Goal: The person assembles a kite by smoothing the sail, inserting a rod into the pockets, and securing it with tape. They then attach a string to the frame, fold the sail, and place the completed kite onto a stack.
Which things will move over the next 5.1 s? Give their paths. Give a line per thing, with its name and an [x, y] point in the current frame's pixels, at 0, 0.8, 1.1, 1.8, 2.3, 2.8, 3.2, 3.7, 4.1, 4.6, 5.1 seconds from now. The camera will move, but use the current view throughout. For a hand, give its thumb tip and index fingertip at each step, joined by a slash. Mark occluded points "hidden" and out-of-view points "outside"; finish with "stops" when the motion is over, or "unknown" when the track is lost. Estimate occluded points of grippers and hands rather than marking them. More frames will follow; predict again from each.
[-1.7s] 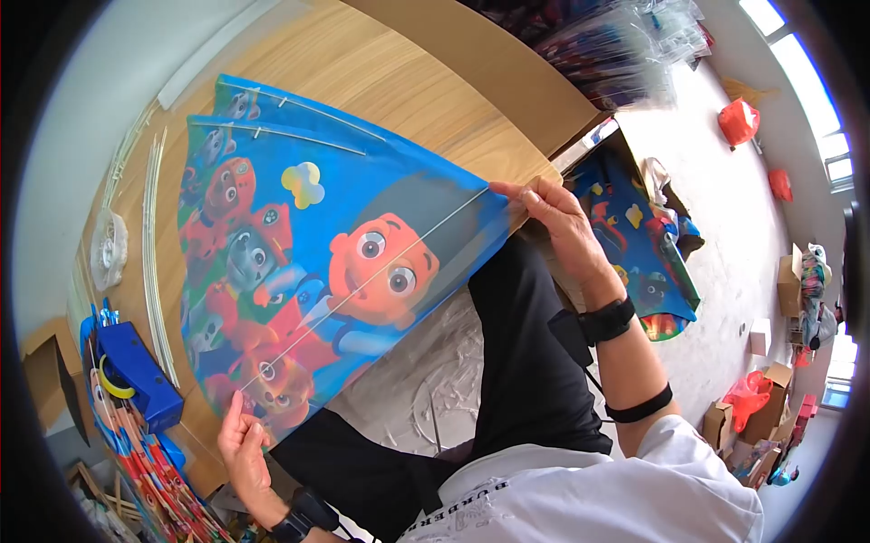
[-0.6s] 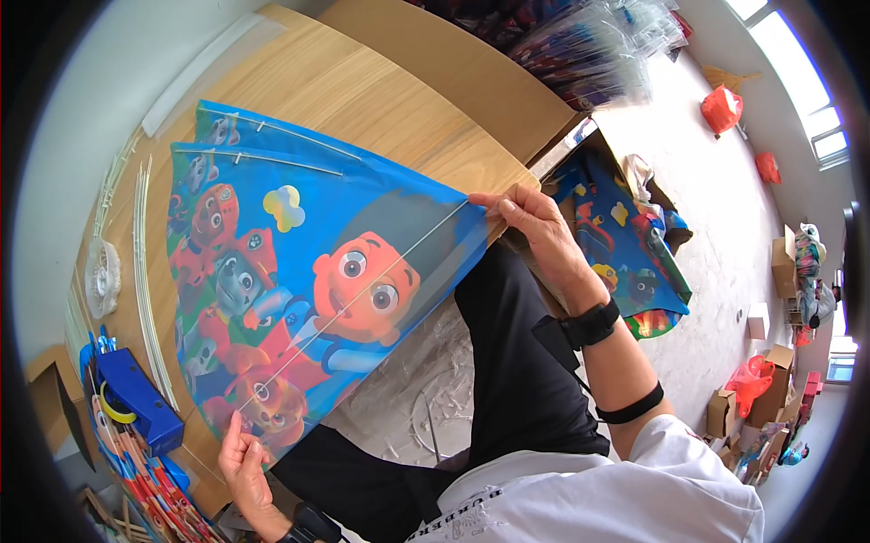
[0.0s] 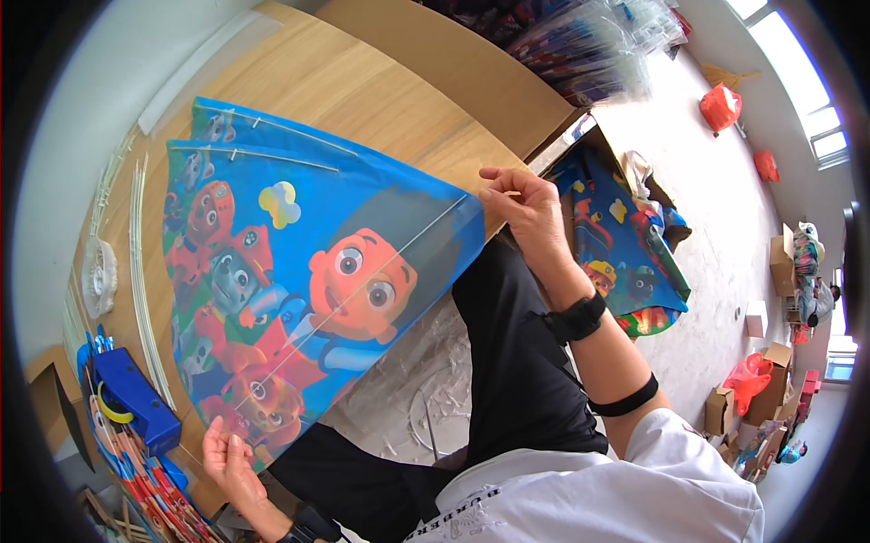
blue cartoon-print kite sail: [306, 288] [305, 290] [283, 311] [281, 319] [279, 321] [281, 320] [280, 321] [275, 327] [309, 294] stops
thin white kite rod: [344, 304] [338, 307] [327, 318] [322, 320] [323, 322] [324, 322] [323, 322] [320, 325] [360, 287] stops
left hand: [236, 435]/[220, 415] [228, 413]/[215, 400] [231, 412]/[218, 401] [234, 403]/[221, 400] [234, 405]/[219, 401] [236, 406]/[221, 404] [235, 408]/[221, 410] [222, 418]/[213, 424] [139, 447]/[142, 447] [138, 447]/[139, 449] [149, 453]/[152, 460]
right hand: [484, 191]/[491, 199] [467, 193]/[477, 194] [465, 188]/[477, 186] [464, 185]/[477, 188] [464, 183]/[477, 186] [466, 183]/[478, 185] [466, 182]/[479, 185] [470, 180]/[482, 182] [477, 174]/[489, 181] stops

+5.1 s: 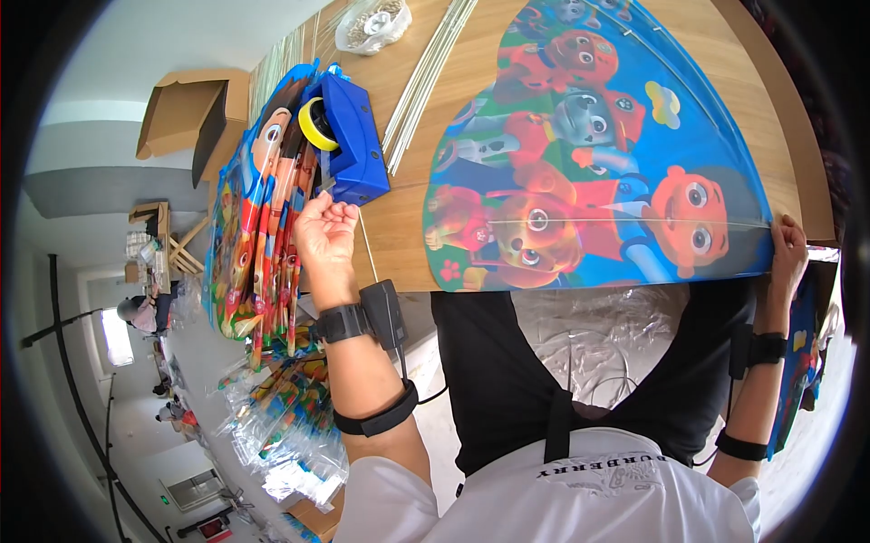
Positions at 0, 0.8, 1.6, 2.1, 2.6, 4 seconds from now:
blue cartoon-print kite sail: [593, 187] [601, 184] [599, 186] [604, 182] [649, 192] [745, 170]
thin white kite rod: [639, 220] [641, 219] [641, 219] [643, 220] [683, 222] [746, 232]
piece of clear tape: [328, 189] [484, 224] [491, 225] [485, 220] hidden hidden
left hand: [322, 191]/[320, 199] [482, 219]/[479, 218] [487, 218]/[475, 211] [477, 226]/[451, 214] [601, 266]/[576, 203] [786, 225]/[794, 215]

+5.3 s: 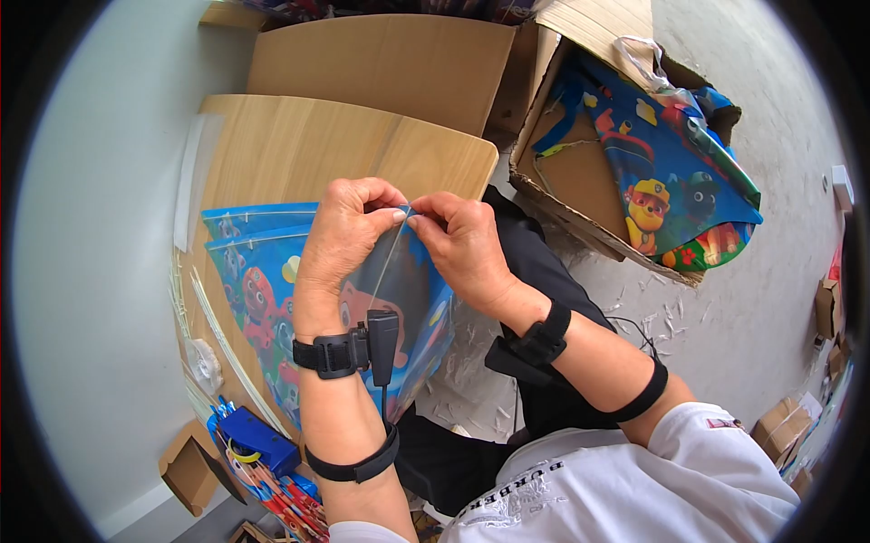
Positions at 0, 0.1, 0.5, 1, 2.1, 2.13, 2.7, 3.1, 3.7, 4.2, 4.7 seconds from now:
blue cartoon-print kite sail: [292, 310] [293, 308] [289, 308] [382, 321] [322, 365] [322, 359] [315, 349] [318, 370] [314, 354] stops
thin white kite rod: [374, 299] [374, 297] [375, 296] [389, 289] hidden hidden hidden hidden hidden hidden hidden
left hand: [402, 213]/[403, 208] [402, 212]/[402, 209] [399, 214]/[395, 215] [375, 262]/[353, 242] [260, 386]/[265, 375] [258, 382]/[262, 372] [275, 316]/[267, 312] [335, 348]/[300, 318] [268, 475]/[271, 473] [268, 480]/[269, 482] [287, 468]/[292, 476]
right hand: [417, 218]/[417, 208] [416, 216]/[417, 211] [402, 213]/[416, 226] [398, 327]/[420, 329] [370, 272]/[355, 245] [366, 273]/[353, 252] [378, 286]/[378, 284] [375, 253]/[380, 260] [385, 256]/[389, 255] stops

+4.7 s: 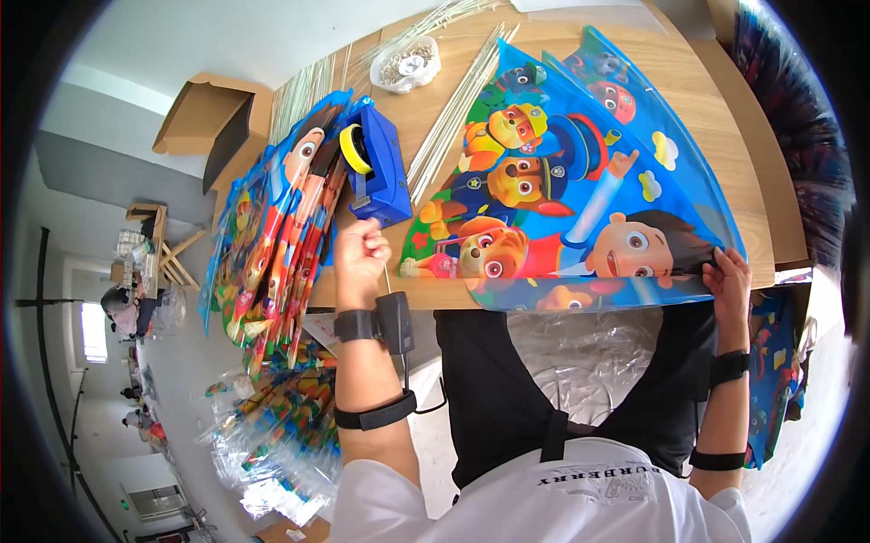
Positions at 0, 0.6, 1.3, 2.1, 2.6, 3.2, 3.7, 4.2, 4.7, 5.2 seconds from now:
blue cartoon-print kite sail: [560, 197] [672, 232] [716, 219] [725, 213] [714, 247] [726, 280] [729, 260] [733, 255] stops
piece of clear tape: [371, 220] [710, 218] [726, 250] [729, 252] [728, 253] hidden hidden [730, 284] stops
left hand: [375, 219]/[367, 231] [704, 230]/[702, 227] [728, 246]/[726, 244] [729, 254]/[722, 246] [705, 252]/[702, 236] [707, 343]/[711, 328] [731, 289]/[730, 285] stops
right hand: [718, 247]/[718, 250] [720, 256]/[720, 257] [726, 259]/[721, 256] [725, 256]/[722, 261] [726, 254]/[723, 257] [727, 288]/[723, 288] [710, 306]/[710, 295] [737, 286]/[727, 286] [741, 281]/[735, 286] [737, 286]/[730, 291]

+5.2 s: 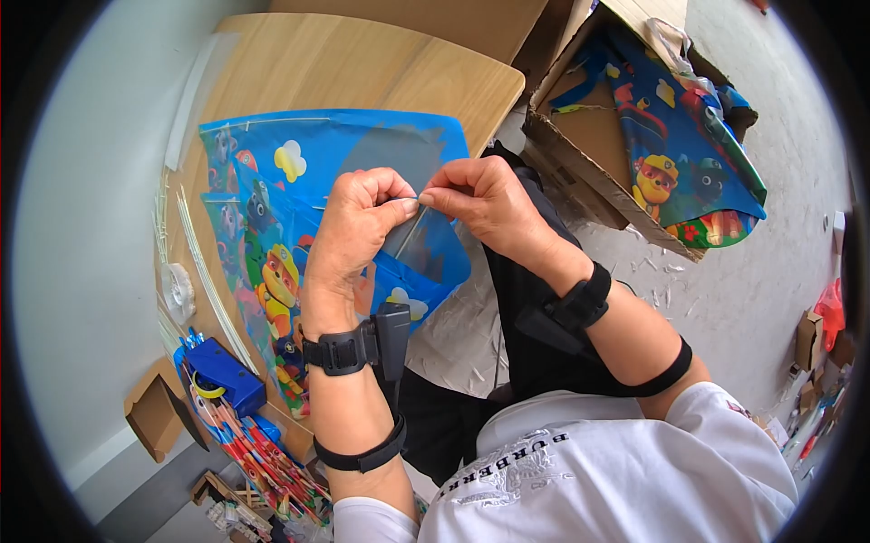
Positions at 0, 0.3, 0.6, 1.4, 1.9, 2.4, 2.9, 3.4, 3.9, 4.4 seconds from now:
blue cartoon-print kite sail: [299, 274] [300, 273] [309, 280] [313, 302] [194, 256] [171, 527] [231, 453] [226, 448] [220, 437] [220, 437]
left hand: [416, 204]/[410, 209] [413, 202]/[410, 207] [392, 196]/[391, 194] [339, 387]/[276, 387] [227, 366]/[219, 361] [207, 541]/outside [251, 465]/[250, 465] [256, 468]/[250, 457] [238, 377]/[235, 374] [237, 337]/[235, 337]
right hand: [424, 199]/[430, 206] [423, 206]/[438, 205] [419, 216]/[429, 210] [411, 190]/[432, 200] [379, 188]/[373, 201] [345, 262]/[345, 259] [344, 267]/[343, 265] [343, 264]/[344, 262] [332, 271]/[337, 269] [331, 273]/[333, 270]

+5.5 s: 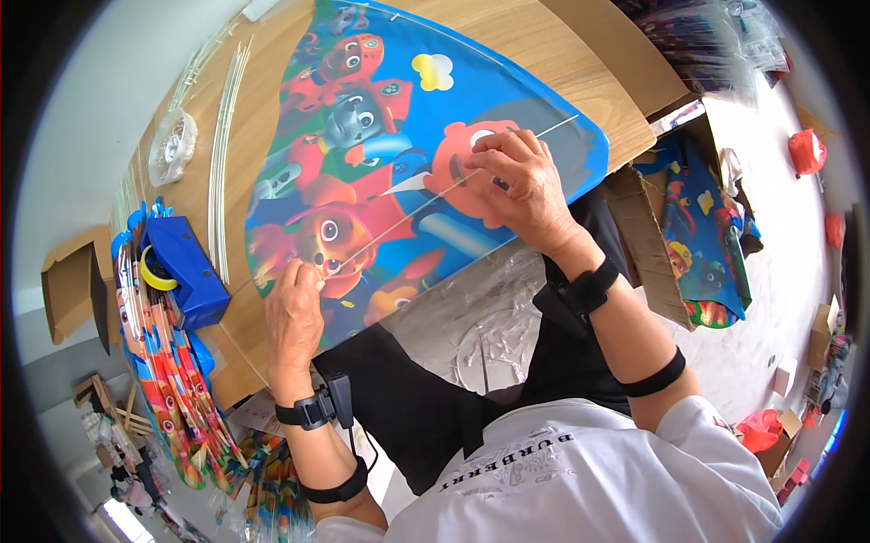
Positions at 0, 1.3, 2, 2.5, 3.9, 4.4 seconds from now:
thin white kite rod: [442, 195] [481, 176] [481, 178] [483, 177] [451, 183] [457, 182]
left hand: [316, 279]/[312, 280] [326, 260]/[324, 255] [324, 257]/[321, 252] [327, 254]/[323, 247] [425, 257]/[378, 212] [423, 262]/[380, 213]
right hand: [488, 186]/[475, 164] [470, 188]/[472, 177] [466, 189]/[474, 176] [465, 188]/[476, 179] [472, 180]/[470, 174] [462, 190]/[461, 174]

